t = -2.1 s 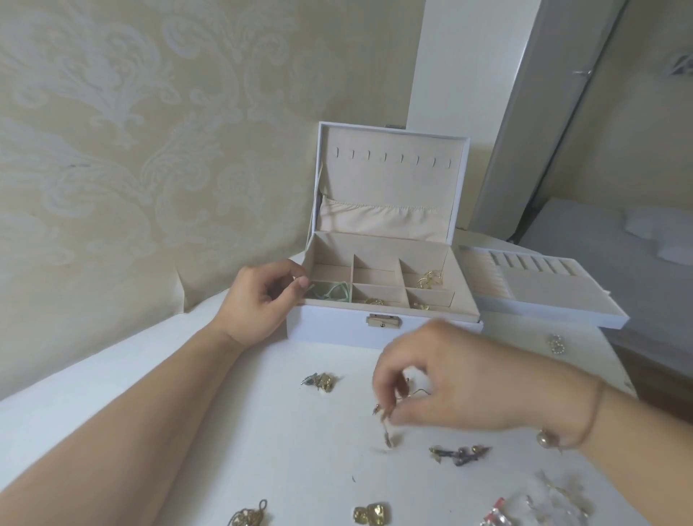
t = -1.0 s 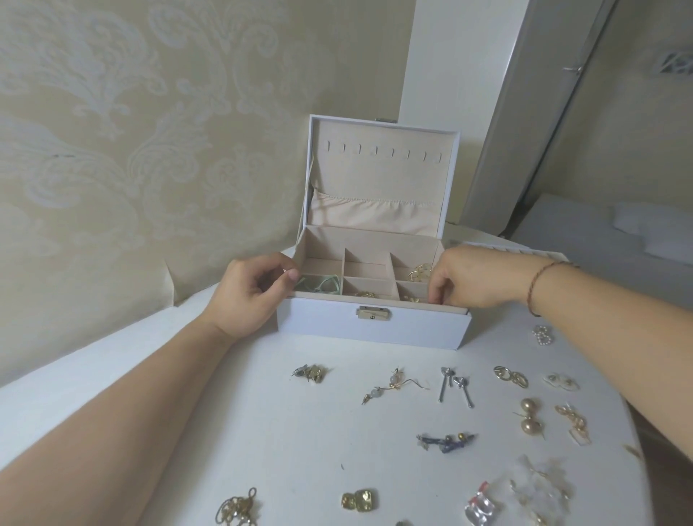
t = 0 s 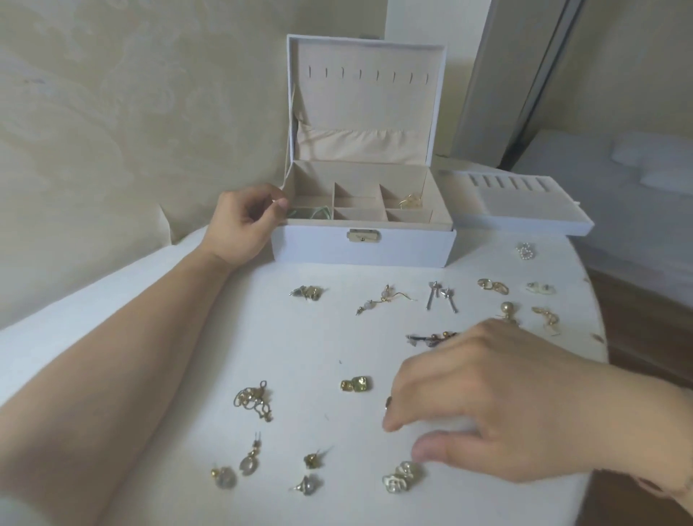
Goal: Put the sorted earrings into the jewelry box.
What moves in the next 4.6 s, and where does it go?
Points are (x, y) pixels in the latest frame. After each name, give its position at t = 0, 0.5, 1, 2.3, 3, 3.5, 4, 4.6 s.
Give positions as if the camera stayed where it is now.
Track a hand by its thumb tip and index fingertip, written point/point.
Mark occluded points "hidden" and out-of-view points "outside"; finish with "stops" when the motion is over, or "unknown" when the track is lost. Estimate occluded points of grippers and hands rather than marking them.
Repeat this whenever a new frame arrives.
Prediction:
translucent white flower earrings: (504, 366) (504, 366) (504, 366) (362, 186) (359, 203) stops
dark blue earrings: (431, 338) (431, 338) (431, 338) (431, 338) (431, 338) (424, 341) (352, 178) (319, 202)
left hand: (284, 195)/(288, 209) (283, 194)/(287, 209) (281, 195)/(287, 207) (281, 200)/(284, 186) (280, 197)/(283, 189) (281, 200)/(286, 192) (286, 199)/(285, 185) (304, 230)/(283, 199)
right hand: (408, 457)/(389, 436) (440, 394)/(413, 364) (564, 414)/(504, 349) (354, 187)/(355, 184) (371, 202)/(364, 198) (425, 346)/(412, 323) (346, 176)/(345, 178) (340, 158)/(335, 158)

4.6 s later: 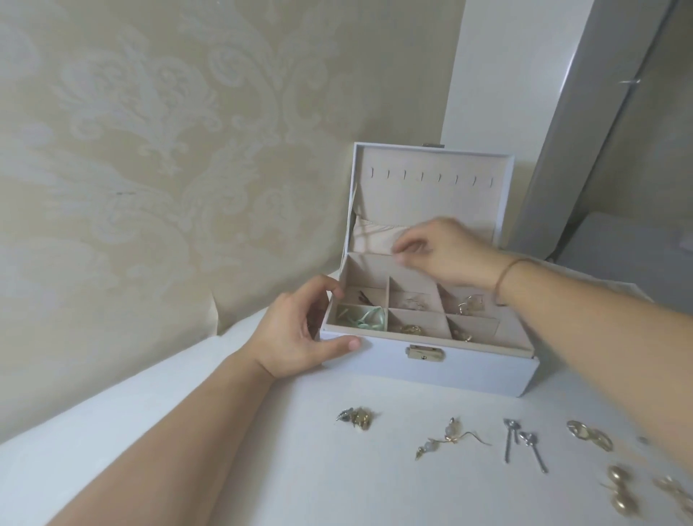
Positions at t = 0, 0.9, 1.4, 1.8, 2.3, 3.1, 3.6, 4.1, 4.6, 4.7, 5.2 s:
white jewelry box: (427, 302) (453, 285) (480, 245) (474, 241) stops
white compartment tray: (606, 286) (622, 310) outside (546, 336) (446, 343) (436, 355) stops
beige tray cover flap: (642, 322) (642, 322) (642, 322) (642, 322) (642, 322) (453, 312) (327, 345) (285, 342) stops
beaded dangling hook earrings: (447, 437) (447, 437) (447, 437) (447, 437) (447, 437) (447, 437) (447, 437) (456, 443) (434, 446) stops
left hand: (359, 338)/(339, 301) (392, 329)/(351, 291) (437, 280)/(402, 251) (386, 255)/(374, 246) (396, 385)/(392, 356) (344, 289)/(352, 284) (311, 293)/(310, 282) (381, 374)/(393, 355) (388, 402)/(407, 365) (389, 400)/(402, 365) (403, 400)/(407, 380)
right hand: (400, 257)/(393, 256) outside outside (657, 345)/(636, 354) (508, 357)/(495, 360) (503, 233)/(485, 264) (413, 359)/(388, 343) (454, 423)/(450, 420) (444, 453)/(426, 424) (440, 450)/(417, 420) (437, 432)/(433, 424)

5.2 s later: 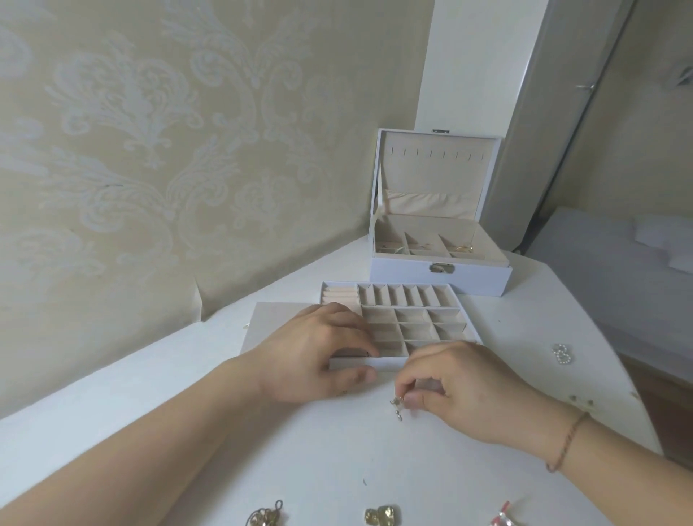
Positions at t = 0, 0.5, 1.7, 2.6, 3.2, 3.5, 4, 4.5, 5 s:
beaded dangling hook earrings: (398, 406) (397, 297) (375, 317) stops
silver key-shaped earrings: (474, 402) (474, 402) (474, 402) (474, 402) (482, 421) (476, 415) (468, 406) (480, 447) (478, 433)
left hand: (372, 371)/(376, 355) (366, 356)/(371, 348) (311, 325)/(335, 320) (343, 336)/(354, 332) (365, 358)/(369, 346) stops
right hand: (400, 396)/(398, 390) (396, 298)/(398, 296) (355, 403)/(341, 400) (438, 309)/(412, 311) (481, 411)/(466, 416) (469, 406)/(467, 414) (477, 398)/(468, 406) (484, 440)/(473, 439) (497, 426)/(478, 432)

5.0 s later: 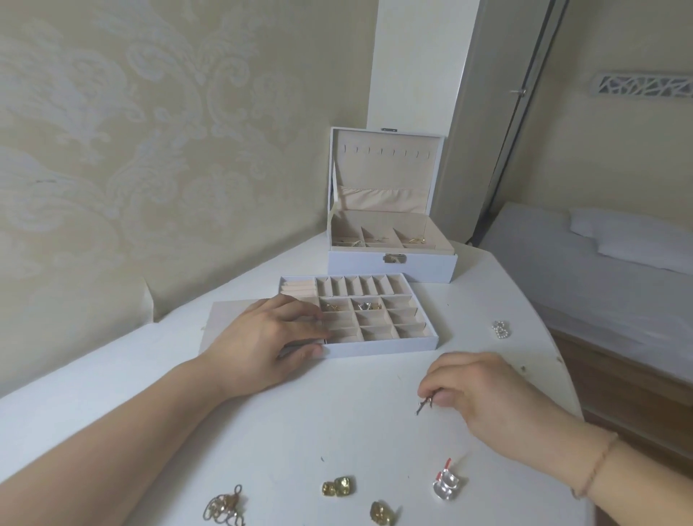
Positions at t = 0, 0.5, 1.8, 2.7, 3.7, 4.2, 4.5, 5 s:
silver key-shaped earrings: (426, 403) (402, 301) stops
gold oval earrings: (471, 367) (471, 367) (422, 313) (338, 324) stops
silver heart earrings: (500, 330) hidden hidden hidden (395, 300) (367, 318) stops
left hand: (320, 347)/(327, 337) (319, 349)/(329, 337) (314, 339)/(318, 337) (300, 330)/(306, 334) stops
right hand: (443, 395)/(425, 402) (415, 295)/(400, 299) (422, 321)/(417, 318) (371, 302)/(351, 299) (388, 310)/(380, 304) (382, 304)/(372, 300) (468, 392)/(445, 388) (482, 405)/(473, 407)

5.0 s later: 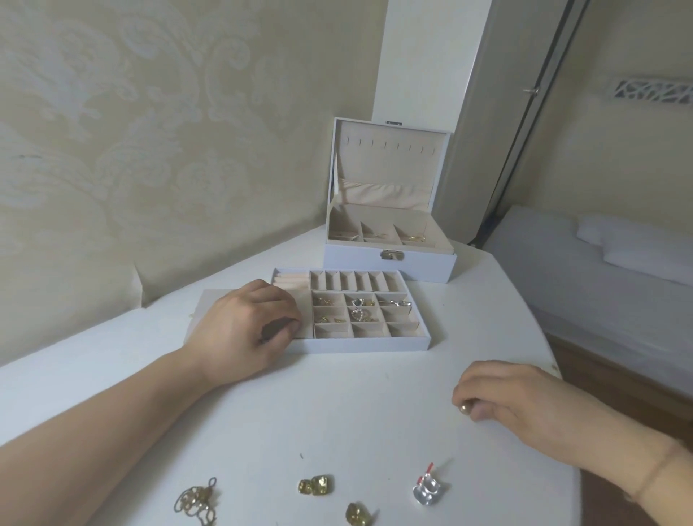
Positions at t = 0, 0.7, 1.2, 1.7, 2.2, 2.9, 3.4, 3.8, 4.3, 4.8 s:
gold pearl stud earrings: (467, 407) (387, 276) (379, 278) (381, 285) (397, 289) stops
gold link earrings with square drops: (515, 410) (515, 410) (515, 410) (515, 410) (515, 410) (516, 413) (509, 402) (502, 410) (518, 409) (412, 274)
right hand: (470, 409)/(461, 411) (391, 273)/(384, 280) (373, 276)/(367, 276) (376, 282)/(376, 280) (422, 276)/(413, 276) (514, 422)/(514, 423) (507, 393)/(502, 396) (503, 423)/(482, 410) (511, 420)/(511, 418) (401, 275)/(404, 269)

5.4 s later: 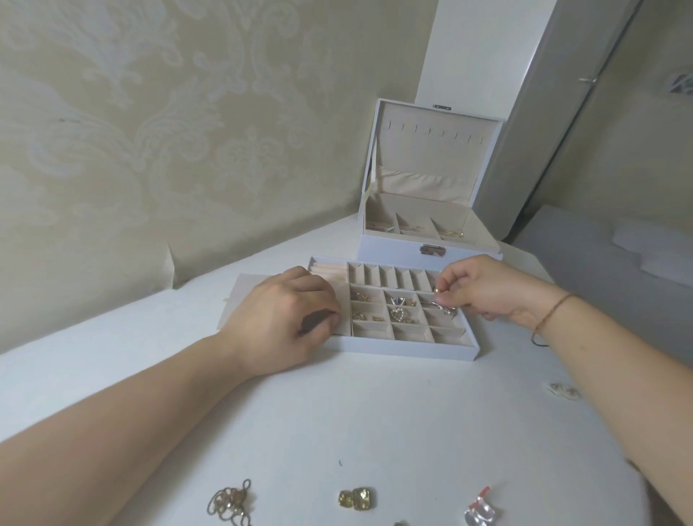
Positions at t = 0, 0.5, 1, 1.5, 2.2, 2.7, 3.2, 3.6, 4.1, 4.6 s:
gold link earrings with square drops: (442, 299) (443, 324) stops
small white stud earrings: (564, 390) (564, 390) (575, 397) (480, 289) hidden hidden hidden hidden hidden hidden
square crystal earrings with red tips: (480, 512) (480, 512) (480, 512) (480, 512) (480, 512) (479, 516) (443, 303) (404, 278) (405, 278) (403, 289)
right hand: (434, 302)/(440, 296) (506, 296)/(498, 293) (564, 409)/(556, 402) (478, 297)/(477, 294) (444, 270)/(435, 264) outside/(460, 513) (443, 299)/(436, 297) (407, 265)/(404, 274) (409, 276)/(402, 279) (343, 521)/(342, 468)

